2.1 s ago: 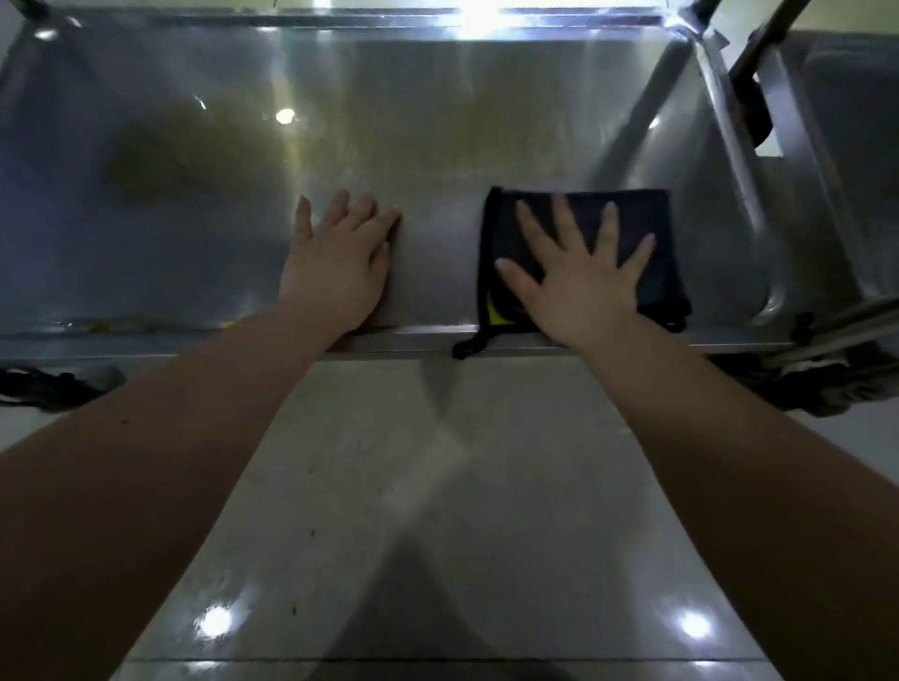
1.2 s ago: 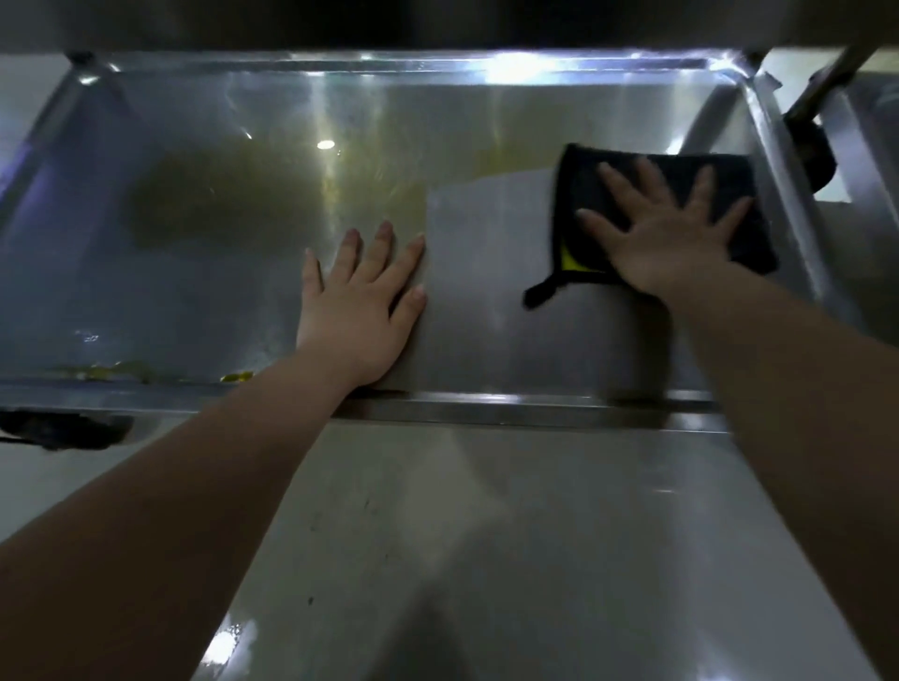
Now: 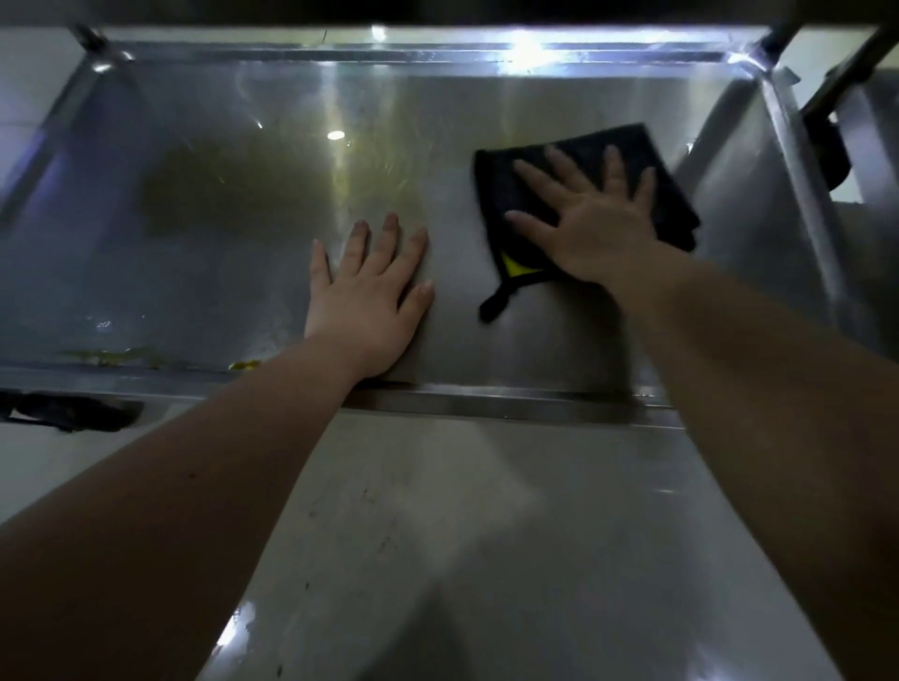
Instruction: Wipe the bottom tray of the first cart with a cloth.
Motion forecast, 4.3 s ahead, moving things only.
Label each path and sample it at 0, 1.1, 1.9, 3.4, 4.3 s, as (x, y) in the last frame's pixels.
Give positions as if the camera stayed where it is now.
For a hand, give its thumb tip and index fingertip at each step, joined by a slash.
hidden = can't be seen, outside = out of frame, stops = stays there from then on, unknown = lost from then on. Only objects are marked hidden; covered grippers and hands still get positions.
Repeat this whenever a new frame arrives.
dark cleaning cloth with yellow underside: (583, 204) (420, 247) (269, 312) (115, 325) (107, 332)
left hand: (424, 279)/(418, 221) (488, 257)/(469, 200) (328, 337)/(327, 267) (199, 351)/(183, 273) (184, 356)/(166, 276)
right hand: (513, 215)/(524, 160) (558, 307)/(582, 255) (551, 316)/(580, 258) (419, 318)/(426, 264) (365, 319)/(368, 266)

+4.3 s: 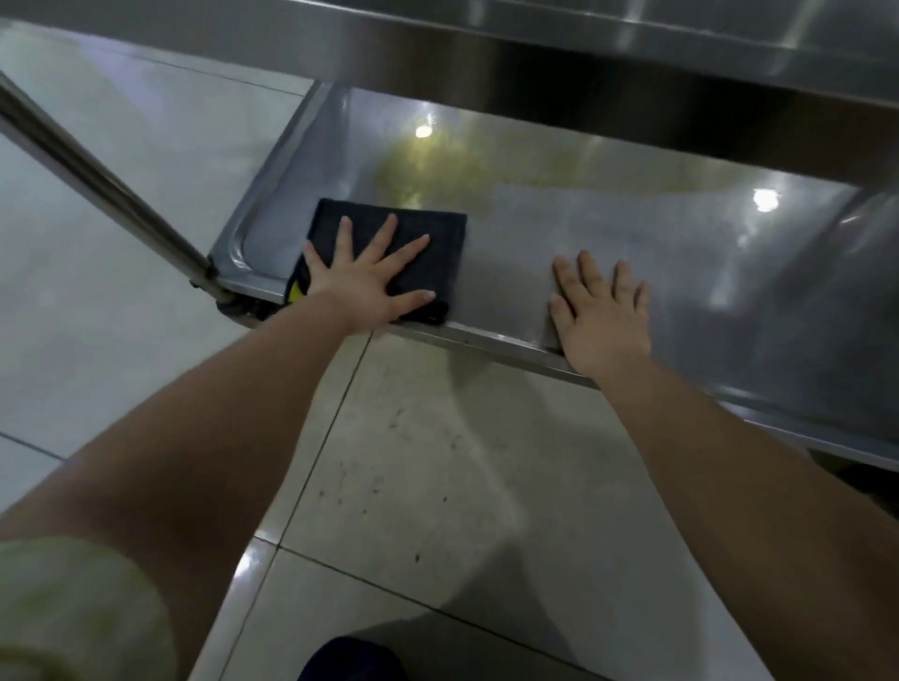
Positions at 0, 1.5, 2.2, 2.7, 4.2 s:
dark cleaning cloth with yellow underside: (379, 264) (339, 246) (438, 197) (401, 166) (556, 183)
left hand: (432, 293)/(422, 232) (396, 259)/(382, 207) (488, 229)/(488, 177) (457, 185)/(446, 139) (498, 178)/(496, 144)
right hand: (557, 295)/(564, 255) (497, 275)/(516, 229) (493, 267)/(515, 216) (488, 266)/(511, 216) (518, 196)/(537, 155)

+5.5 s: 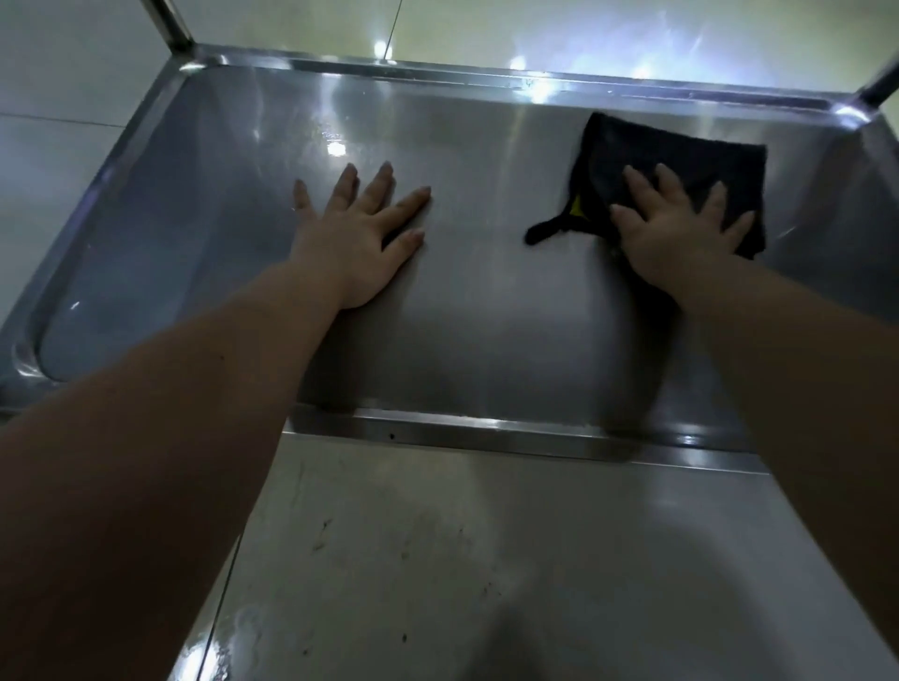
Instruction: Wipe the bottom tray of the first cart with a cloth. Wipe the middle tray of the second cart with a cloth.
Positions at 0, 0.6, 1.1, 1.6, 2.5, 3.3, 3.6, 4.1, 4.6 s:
dark cleaning cloth with yellow underside: (670, 192) (674, 209) (509, 253) (611, 297) (513, 419) hidden hidden hidden hidden
left hand: (419, 229)/(424, 181) (417, 230)/(419, 183) (410, 231)/(407, 190) (414, 236)/(413, 196) (410, 404)/(409, 378) unknown
right hand: (614, 205)/(629, 168) (621, 234)/(638, 190) (470, 294)/(474, 240) (555, 326)/(574, 269) (569, 375)/(567, 337) unknown

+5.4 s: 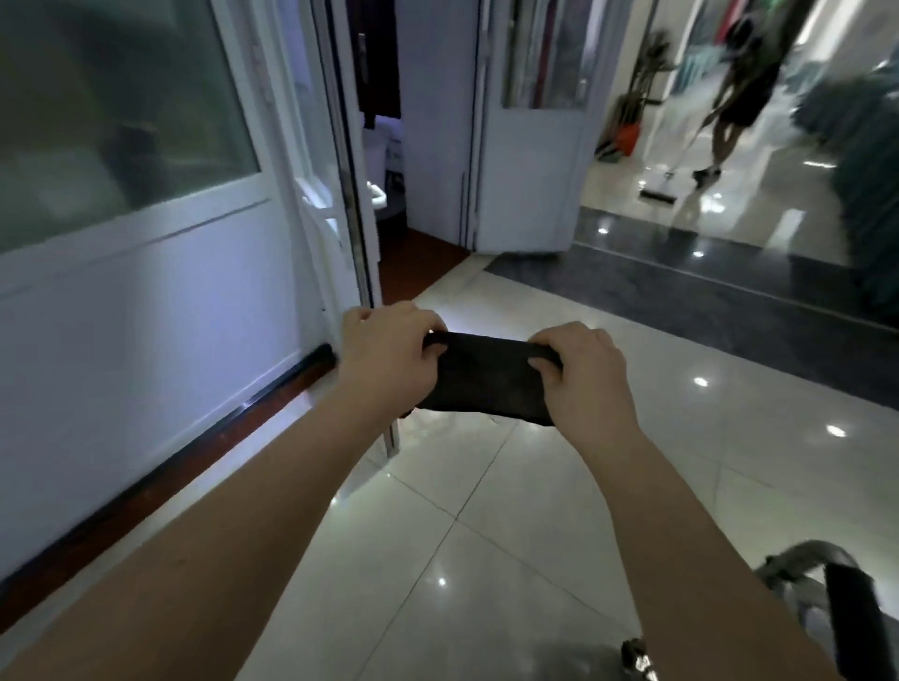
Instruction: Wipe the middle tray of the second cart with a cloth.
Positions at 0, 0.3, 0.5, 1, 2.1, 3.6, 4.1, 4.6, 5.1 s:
dark cleaning cloth with yellow underside: (486, 376) (580, 278) (622, 246) (731, 239) outside outside outside outside outside
left hand: (439, 333)/(445, 327) (548, 235)/(556, 233) (597, 209)/(602, 206) (712, 214)/(714, 213) outside outside outside outside outside
right hand: (542, 356)/(532, 347) (627, 261)/(623, 256) (667, 230)/(663, 225) (775, 235)/(770, 236) outside outside outside outside outside

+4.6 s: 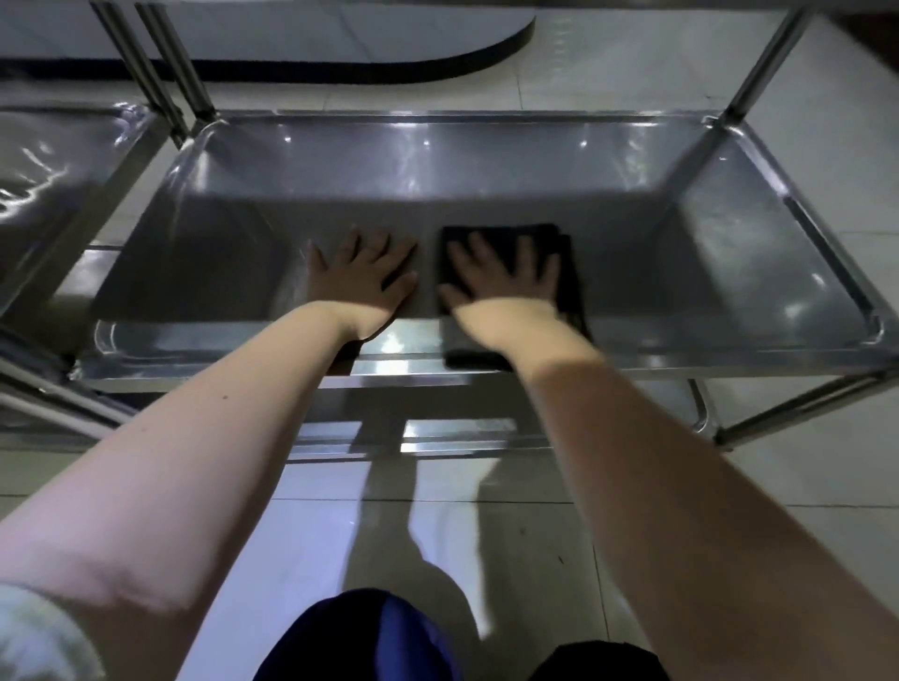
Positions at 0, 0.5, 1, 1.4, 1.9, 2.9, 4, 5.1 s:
dark cleaning cloth with yellow underside: (508, 295) (697, 278) (618, 283) (668, 286) (671, 286) (736, 298) (599, 312) (223, 289)
left hand: (410, 273)/(408, 234) (417, 269)/(419, 231) (418, 271)/(415, 233) (423, 271)/(423, 233) (482, 273)/(475, 236) (611, 284)/(605, 244) (655, 305)/(625, 264) (282, 289)/(258, 244)
right hand: (443, 287)/(456, 243) (634, 255)/(661, 223) (562, 276)/(574, 233) (603, 269)/(625, 231) (616, 271)/(628, 230) (684, 289)/(693, 245) (664, 293)/(662, 264) (465, 282)/(491, 240)

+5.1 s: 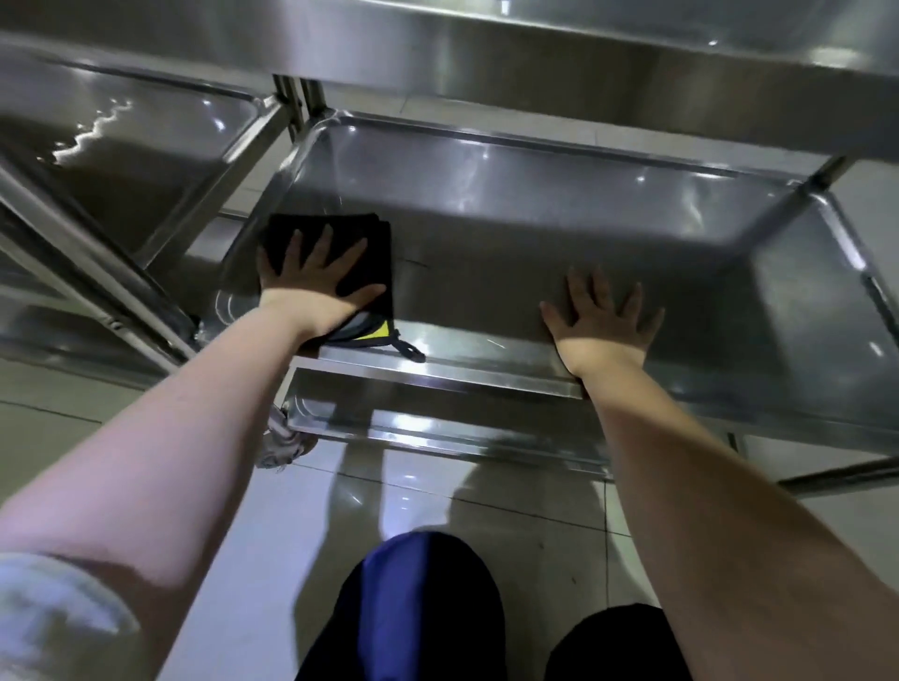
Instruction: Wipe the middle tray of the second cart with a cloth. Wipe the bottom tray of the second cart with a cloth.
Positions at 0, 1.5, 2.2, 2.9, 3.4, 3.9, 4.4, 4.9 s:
dark cleaning cloth with yellow underside: (327, 278) (320, 306) (542, 347) (747, 415) (606, 549) (617, 443) (613, 445) (608, 385)
left hand: (380, 287)/(360, 242) (375, 317)/(355, 265) (492, 333)/(480, 310) (705, 358)/(705, 337) (574, 518)/(571, 510) (553, 431)/(547, 399) (545, 396)/(546, 371) (543, 396)/(547, 370)
right hand: (543, 308)/(571, 272) (502, 327)/(503, 276) (518, 309)/(472, 283) (819, 405)/(811, 374) (661, 557)/(644, 548) (591, 429)/(601, 399) (578, 436)/(592, 405) (574, 377)/(586, 352)

